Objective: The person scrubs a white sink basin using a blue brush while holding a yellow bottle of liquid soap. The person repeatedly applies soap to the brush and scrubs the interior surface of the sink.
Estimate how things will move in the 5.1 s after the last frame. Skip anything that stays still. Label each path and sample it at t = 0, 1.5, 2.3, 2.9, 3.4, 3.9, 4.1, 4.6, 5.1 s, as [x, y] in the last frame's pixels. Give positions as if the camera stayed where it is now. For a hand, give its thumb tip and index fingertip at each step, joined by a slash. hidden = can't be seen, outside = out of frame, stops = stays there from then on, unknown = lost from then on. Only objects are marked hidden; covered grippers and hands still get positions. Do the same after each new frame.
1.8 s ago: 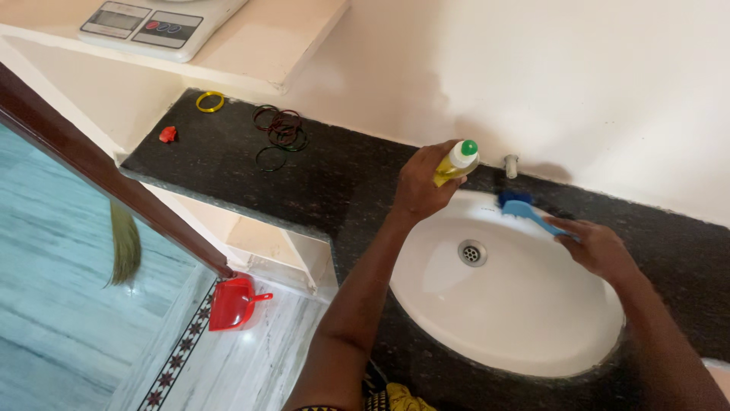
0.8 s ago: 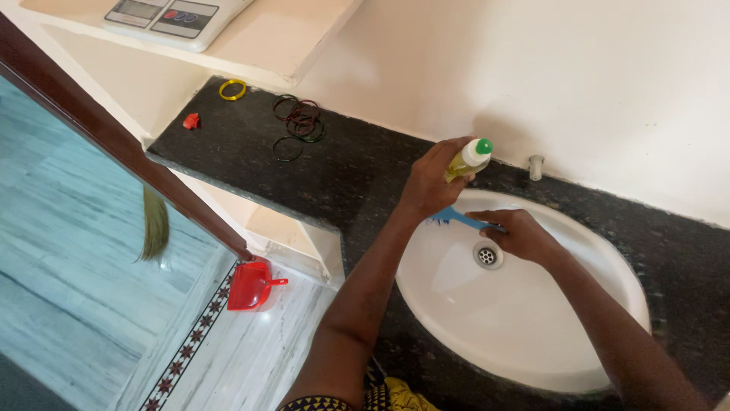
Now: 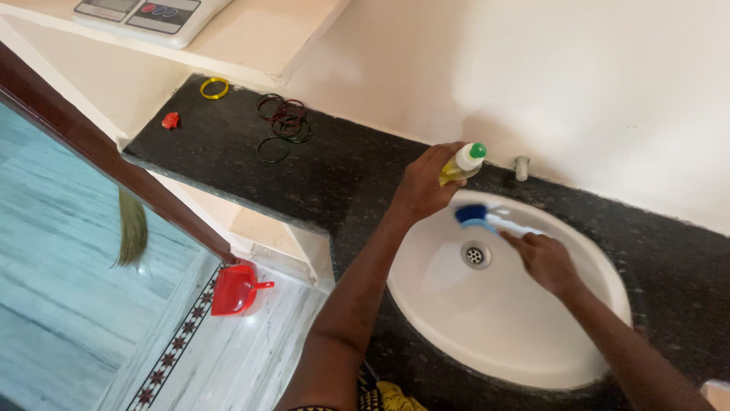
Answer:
yellow liquid soap bottle with green cap: [460, 167] [461, 170] [464, 177] [474, 180] [468, 176] [470, 182] stops
blue scrub brush: [490, 225] [459, 236] [482, 233] [575, 324] [587, 318] [524, 245] [559, 288] [538, 261] [475, 306]
left hand: [464, 181]/[465, 143] [462, 187]/[463, 147] [462, 193]/[467, 154] [470, 198]/[478, 159] [466, 196]/[474, 157] [466, 201]/[475, 163] [470, 202]/[478, 163] stops
right hand: [519, 244]/[501, 226] [494, 255]/[472, 235] [510, 252]/[496, 237] [605, 335]/[587, 317] [621, 320]/[592, 310] [552, 255]/[529, 242] [588, 303]/[562, 288] [556, 276]/[542, 260] [510, 319]/[491, 304]

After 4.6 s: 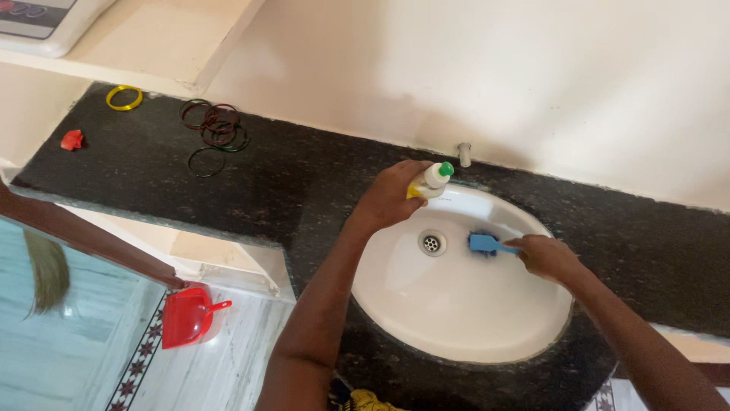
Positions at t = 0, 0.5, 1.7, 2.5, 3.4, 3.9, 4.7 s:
blue scrub brush: [496, 245] [443, 298] [426, 293] [406, 279] [428, 270] [403, 274] [389, 271]
right hand: [514, 258]/[500, 245] [476, 307]/[457, 294] [460, 303]/[443, 290] [431, 294]/[418, 281] [454, 293]/[438, 273] [422, 287]/[410, 272] [406, 292]/[393, 268]

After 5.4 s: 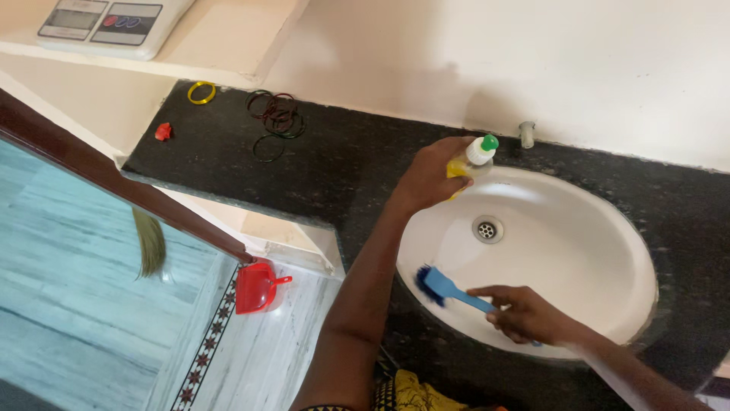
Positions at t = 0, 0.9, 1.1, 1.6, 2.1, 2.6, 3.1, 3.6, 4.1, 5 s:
yellow liquid soap bottle with green cap: [469, 163] [480, 168] [477, 162] [476, 163] [478, 165] [479, 167] [487, 169] [490, 183] [485, 178] [482, 179]
blue scrub brush: [461, 296] [487, 283] [469, 287] [469, 284] [457, 273] [513, 224] [505, 264] [515, 285] [502, 310] [533, 339]
left hand: [471, 183]/[473, 137] [479, 186]/[485, 143] [476, 183]/[482, 140] [473, 186]/[479, 142] [473, 185]/[479, 143] [470, 186]/[480, 145] [479, 189]/[489, 146] [487, 200]/[503, 160] [479, 198]/[493, 157] [478, 200]/[488, 157]
right hand: [490, 315]/[473, 294] [508, 305]/[496, 286] [502, 297]/[484, 277] [496, 301]/[480, 281] [481, 295]/[466, 271] [527, 246]/[522, 228] [531, 286]/[517, 262] [544, 298]/[520, 279] [530, 325]/[510, 305] [568, 361]/[540, 336]

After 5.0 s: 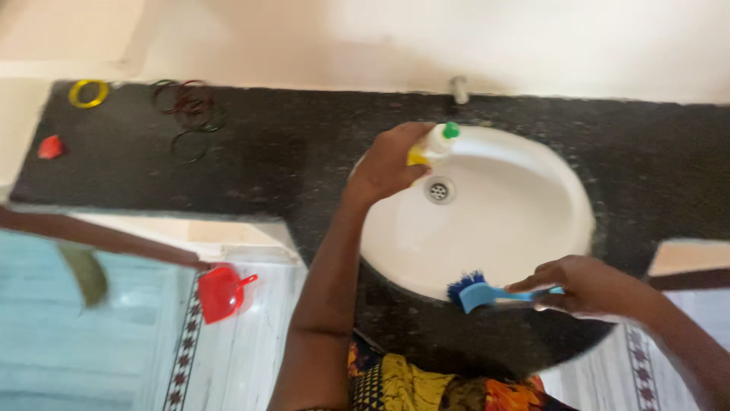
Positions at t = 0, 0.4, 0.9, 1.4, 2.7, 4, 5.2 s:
yellow liquid soap bottle with green cap: [430, 148] [426, 151] [402, 124] [390, 121] [410, 125] [420, 134] [421, 133]
blue scrub brush: [498, 295] [444, 291] [412, 266] [424, 137] [580, 176] [597, 257] [425, 259]
left hand: [430, 170]/[433, 125] [422, 174]/[427, 129] [416, 137]/[403, 93] [404, 130]/[388, 88] [417, 138]/[411, 92] [428, 144]/[432, 97] [426, 152]/[424, 105]
right hand: [531, 308]/[504, 291] [486, 309]/[462, 292] [454, 280]/[426, 262] [449, 150]/[427, 137] [599, 194]/[582, 168] [614, 253]/[601, 238] [464, 274]/[441, 255]

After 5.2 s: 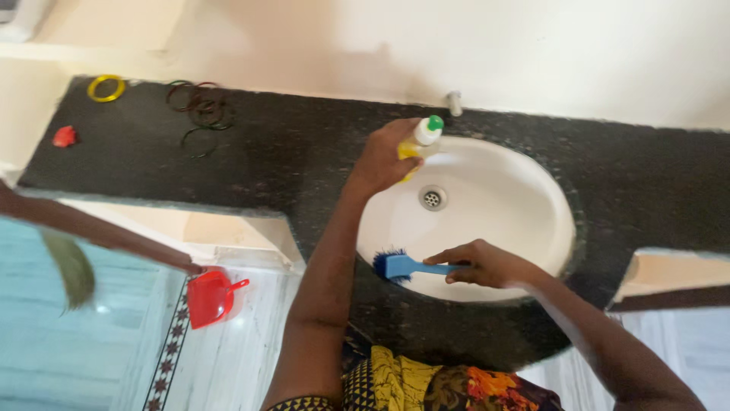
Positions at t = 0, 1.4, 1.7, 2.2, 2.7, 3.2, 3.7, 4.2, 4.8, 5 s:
yellow liquid soap bottle with green cap: [417, 145] [419, 148] [416, 145] [415, 151] [424, 154] [419, 152] [418, 151] [409, 161] [395, 165] [392, 152]
blue scrub brush: [419, 267] [405, 237] [435, 194] [452, 184] [425, 185] [409, 219] [429, 222] [458, 246] [502, 215] [437, 232]
left hand: [422, 163]/[421, 120] [423, 157]/[416, 124] [423, 151]/[413, 117] [426, 157]/[418, 120] [435, 161]/[429, 124] [433, 161]/[423, 122] [433, 161]/[425, 122] [416, 163]/[419, 131] [410, 159]/[408, 125] [408, 152]/[402, 112]
right hand: [456, 281]/[434, 263] [437, 241]/[418, 230] [454, 207]/[441, 195] [474, 193]/[461, 179] [453, 191]/[439, 178] [442, 222]/[426, 211] [462, 227]/[445, 218] [489, 252]/[471, 238] [516, 232]/[505, 214] [468, 243]/[455, 229]

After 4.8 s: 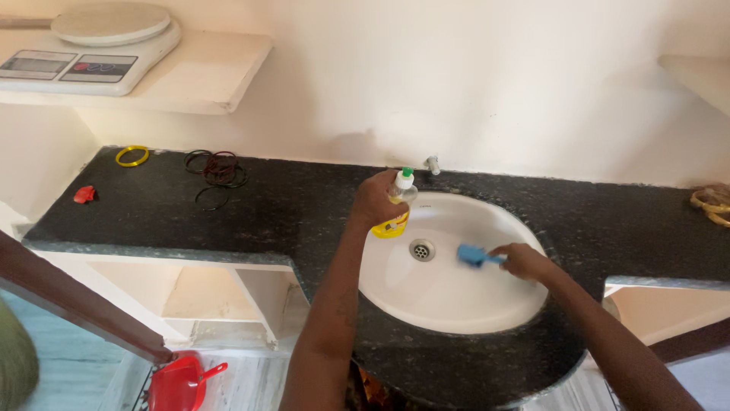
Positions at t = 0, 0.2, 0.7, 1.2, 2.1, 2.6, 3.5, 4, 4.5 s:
yellow liquid soap bottle with green cap: [395, 208] [394, 195] [404, 194] [401, 199] [400, 188] [392, 177] [408, 198] [407, 207] [404, 210]
blue scrub brush: [484, 257] [431, 277] [426, 235] [471, 245] [403, 286] [490, 211] [533, 225] [490, 206] [558, 270]
left hand: [406, 203]/[403, 177] [405, 195]/[399, 165] [412, 200]/[405, 167] [410, 199]/[403, 168] [408, 195]/[398, 165] [401, 185]/[395, 154] [416, 200]/[415, 170] [415, 210]/[417, 182] [414, 204]/[412, 179]
right hand: [499, 270]/[487, 256] [460, 284]/[446, 274] [441, 245]/[431, 233] [493, 252]/[477, 244] [435, 292]/[417, 283] [509, 230]/[497, 211] [552, 239]/[540, 222] [515, 226]/[495, 208] [579, 282]/[571, 264]

